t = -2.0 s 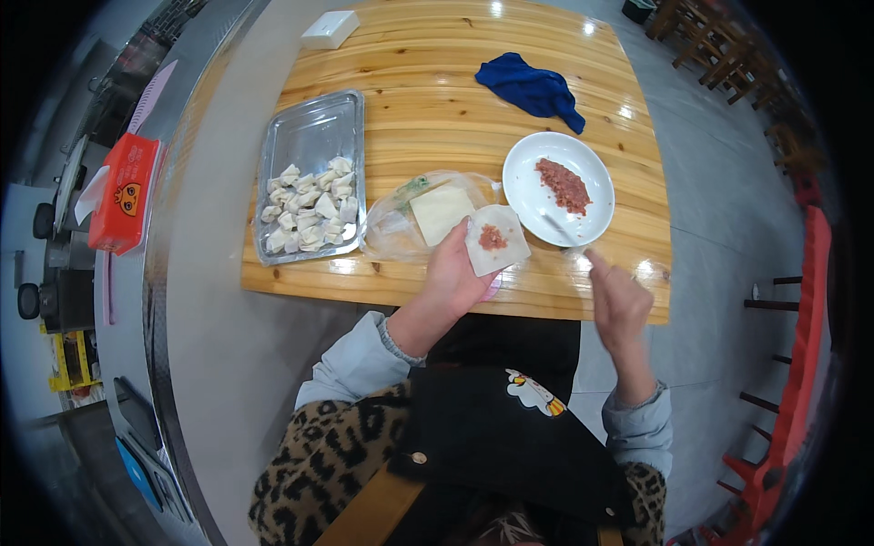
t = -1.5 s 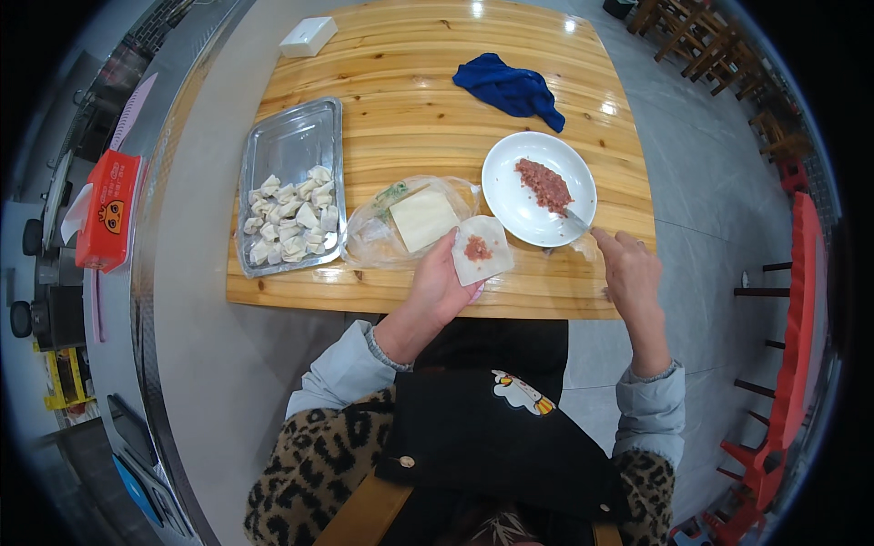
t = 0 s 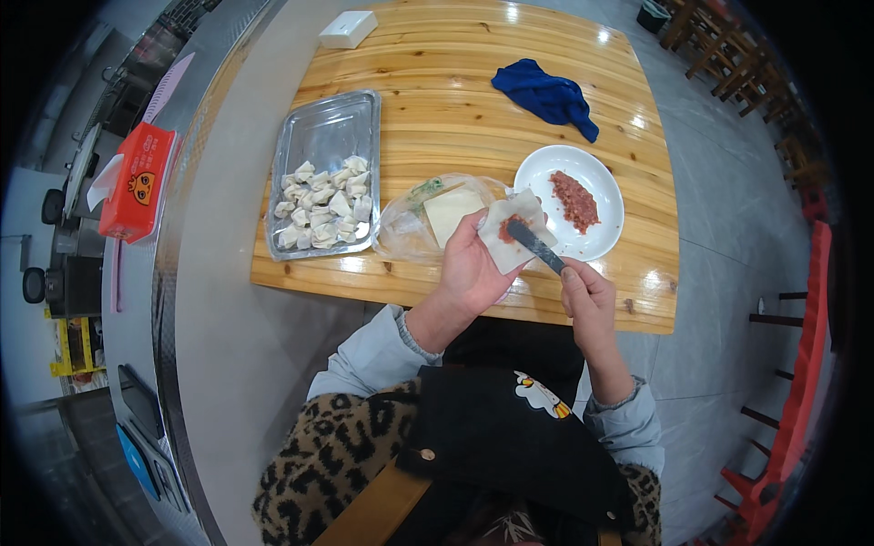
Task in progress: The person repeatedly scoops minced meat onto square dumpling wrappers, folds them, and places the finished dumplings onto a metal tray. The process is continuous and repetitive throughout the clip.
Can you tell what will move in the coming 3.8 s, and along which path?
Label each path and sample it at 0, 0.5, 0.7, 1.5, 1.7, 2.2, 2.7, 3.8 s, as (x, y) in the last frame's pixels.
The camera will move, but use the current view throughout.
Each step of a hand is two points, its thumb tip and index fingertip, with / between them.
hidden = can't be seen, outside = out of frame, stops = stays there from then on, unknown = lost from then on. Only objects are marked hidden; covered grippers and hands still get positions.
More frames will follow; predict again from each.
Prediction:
metal spreading knife: (538, 247) (545, 256) (552, 265) (547, 259) (553, 263) (541, 266) (554, 261) (566, 260)
square dumpling wrapper: (516, 231) (506, 224) (505, 217) (529, 232) (536, 232) (520, 225) (492, 215) (323, 167)
left hand: (479, 207)/(518, 195) (486, 204)/(511, 195) (483, 198)/(504, 187) (512, 217)/(535, 212) (524, 222)/(545, 218) (510, 215)/(527, 215) (510, 216)/(516, 223) (449, 212)/(443, 200)
right hand: (565, 270)/(552, 259) (572, 276)/(562, 263) (582, 288)/(571, 276) (571, 283)/(560, 271) (574, 287)/(565, 273) (564, 284)/(550, 273) (581, 285)/(568, 272) (588, 285)/(579, 270)

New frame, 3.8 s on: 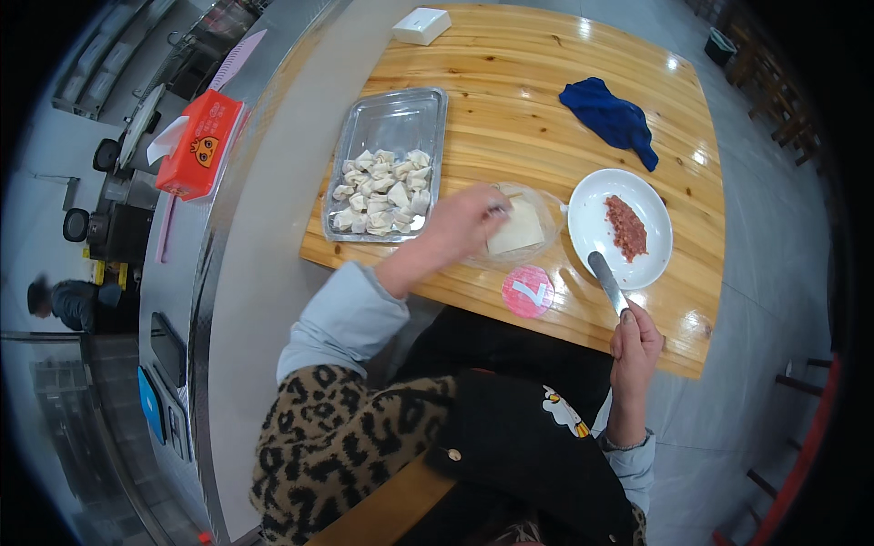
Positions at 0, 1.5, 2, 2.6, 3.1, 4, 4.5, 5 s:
metal spreading knife: (609, 285) (581, 281) (581, 280) (561, 270) (558, 259) (559, 254) (538, 256) (615, 263)
square dumpling wrapper: hidden hidden hidden hidden hidden (515, 221) (469, 184) (533, 248)
left hand: (503, 219)/(499, 207) (522, 248)/(517, 231) (510, 245)/(509, 232) (512, 243)/(511, 232) (511, 233)/(506, 231) (511, 238)/(501, 231) (457, 168)/(461, 169) (515, 234)/(541, 218)
right hand: (627, 313)/(620, 297) (603, 307)/(593, 293) (602, 308)/(594, 294) (581, 296)/(577, 284) (577, 282)/(577, 272) (577, 283)/(573, 270) (560, 277)/(555, 269) (632, 299)/(629, 282)

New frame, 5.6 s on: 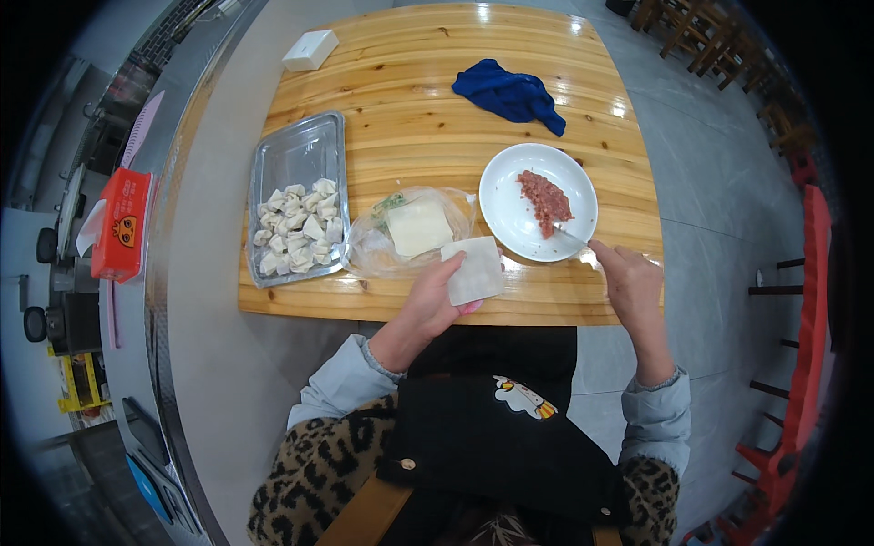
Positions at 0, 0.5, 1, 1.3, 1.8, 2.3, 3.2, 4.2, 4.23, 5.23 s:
metal spreading knife: (572, 238) (563, 236) (542, 255) (495, 269) (517, 261) (515, 255) (499, 266) (517, 265) (511, 269) (542, 262)
square dumpling wrapper: (472, 270) (483, 273) (498, 273) (481, 269) (470, 240) (478, 237) (453, 237) (460, 229) (460, 229) (260, 177)
left hand: (459, 250)/(484, 247) (469, 253)/(493, 251) (480, 246)/(507, 245) (456, 245)/(488, 241) (438, 216)/(483, 206) (431, 218)/(483, 197) (434, 199)/(451, 193) (458, 215)/(480, 220) (457, 214)/(479, 220) (280, 173)/(277, 172)
right hand: (611, 261)/(597, 242) (594, 258)/(586, 244) (565, 273)/(557, 261) (535, 305)/(515, 275) (544, 289)/(537, 268) (546, 282)/(533, 270) (527, 287)/(518, 275) (541, 290)/(530, 280) (538, 291)/(527, 281) (568, 285)/(558, 273)

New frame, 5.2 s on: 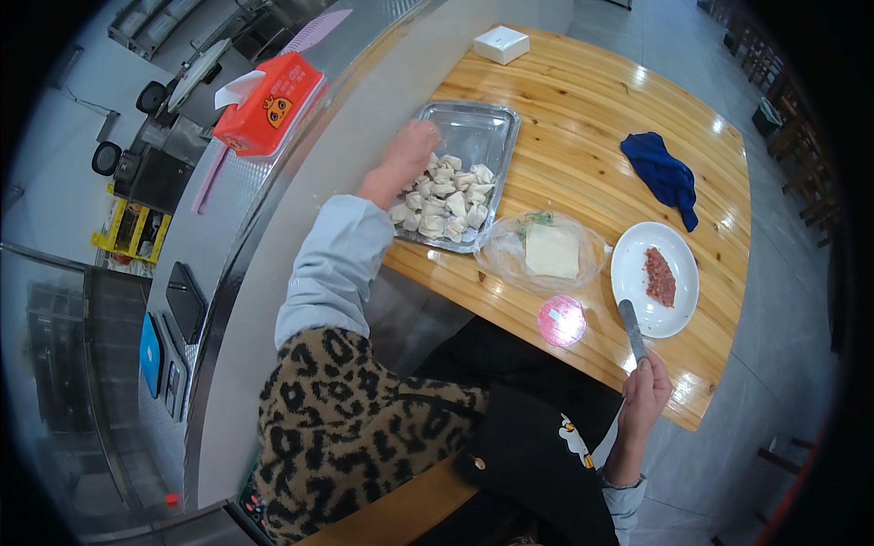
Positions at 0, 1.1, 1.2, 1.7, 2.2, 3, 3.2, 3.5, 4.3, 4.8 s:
metal spreading knife: (632, 332) (643, 332) (645, 332) (661, 316) (657, 317) (587, 322) (612, 333) (612, 320) (659, 322) (636, 320)
square dumpling wrapper: hidden hidden (561, 253) (578, 289) (577, 316) (588, 304) (588, 291) (599, 297) (586, 308) (579, 305)
left hand: (442, 139)/(438, 136) (562, 268)/(559, 255) (559, 263)/(556, 255) (572, 253)/(592, 258) (572, 289)/(591, 297) (568, 275)/(595, 281) (565, 264)/(592, 267) (579, 268)/(609, 271) (568, 280)/(594, 288) (564, 280)/(587, 285)
right hand: (644, 362)/(640, 347) (652, 364)/(648, 348) (655, 363)/(652, 348) (671, 339)/(671, 323) (667, 345)/(668, 334) (603, 378)/(601, 343) (628, 372)/(628, 345) (634, 349)/(624, 336) (671, 351)/(670, 331) (650, 346)/(649, 333)

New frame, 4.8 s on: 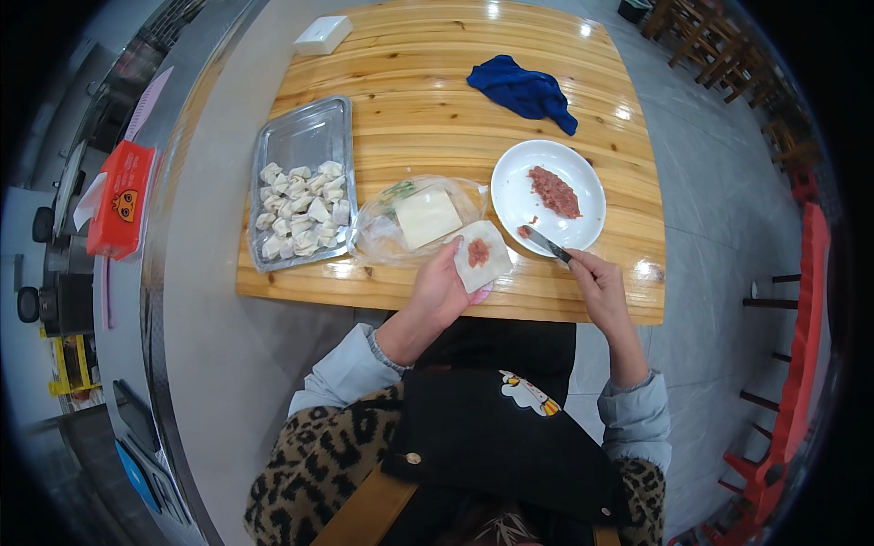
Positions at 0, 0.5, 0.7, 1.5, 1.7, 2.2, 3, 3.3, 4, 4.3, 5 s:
metal spreading knife: (548, 244) (493, 265) (513, 271) (529, 263) (542, 270) (527, 269) (513, 273) (523, 268) (529, 263) (547, 257) (551, 259)
square dumpling wrapper: (481, 255) (483, 246) (475, 234) (492, 234) (486, 227) (491, 233) (488, 226) (497, 235) (450, 216) (314, 139) (316, 165)
left hand: (454, 238)/(482, 232) (451, 229)/(481, 222) (442, 216)/(471, 206) (470, 215)/(498, 206) (460, 207)/(489, 201) (476, 212)/(492, 201) (472, 210)/(499, 219) (488, 230)/(505, 225) (460, 209)/(469, 213) (329, 137)/(320, 141) (454, 225)/(438, 214)
right hand: (573, 264)/(568, 251) (537, 310)/(516, 282) (551, 304)/(538, 276) (559, 283)/(550, 272) (570, 292)/(560, 280) (553, 288)/(544, 278) (540, 292)/(527, 281) (544, 285)/(530, 274) (558, 284)/(546, 273) (572, 283)/(560, 270) (576, 284)/(563, 270)

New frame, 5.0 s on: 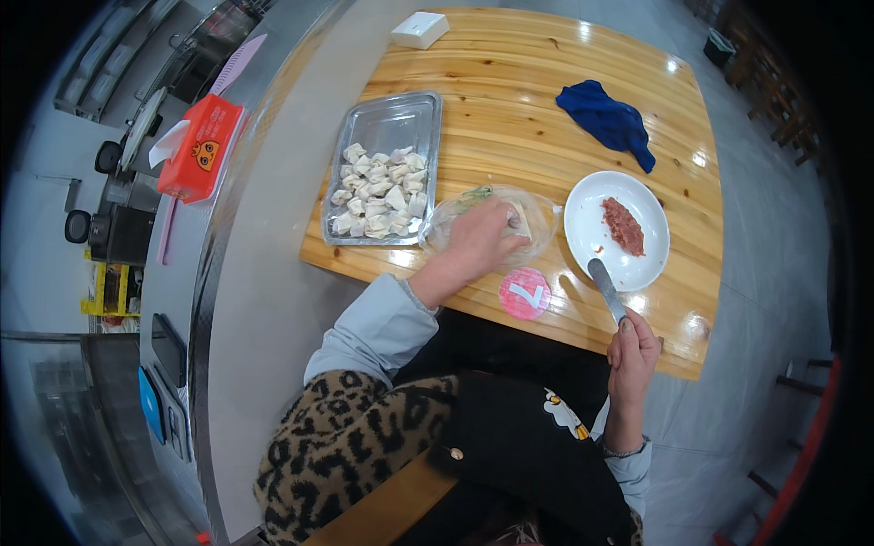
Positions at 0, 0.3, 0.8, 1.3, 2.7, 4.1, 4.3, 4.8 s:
metal spreading knife: (608, 291) (604, 290) (599, 289) (573, 274) (545, 266) (534, 263) (540, 266) (649, 263)
square dumpling wrapper: hidden hidden hidden hidden (508, 228) (468, 191) (446, 173) (552, 282)
left hand: (523, 239)/(509, 225) (518, 236)/(508, 228) (513, 228)/(502, 224) (517, 249)/(509, 234) (507, 241)/(496, 242) (445, 176)/(462, 174) (416, 162)/(447, 151) (539, 258)/(566, 259)
right hand: (626, 320)/(617, 305) (623, 319)/(614, 304) (616, 318)/(608, 303) (592, 302)/(585, 288) (566, 294)/(564, 280) (555, 283)/(549, 273) (568, 293)/(564, 279) (671, 298)/(664, 273)

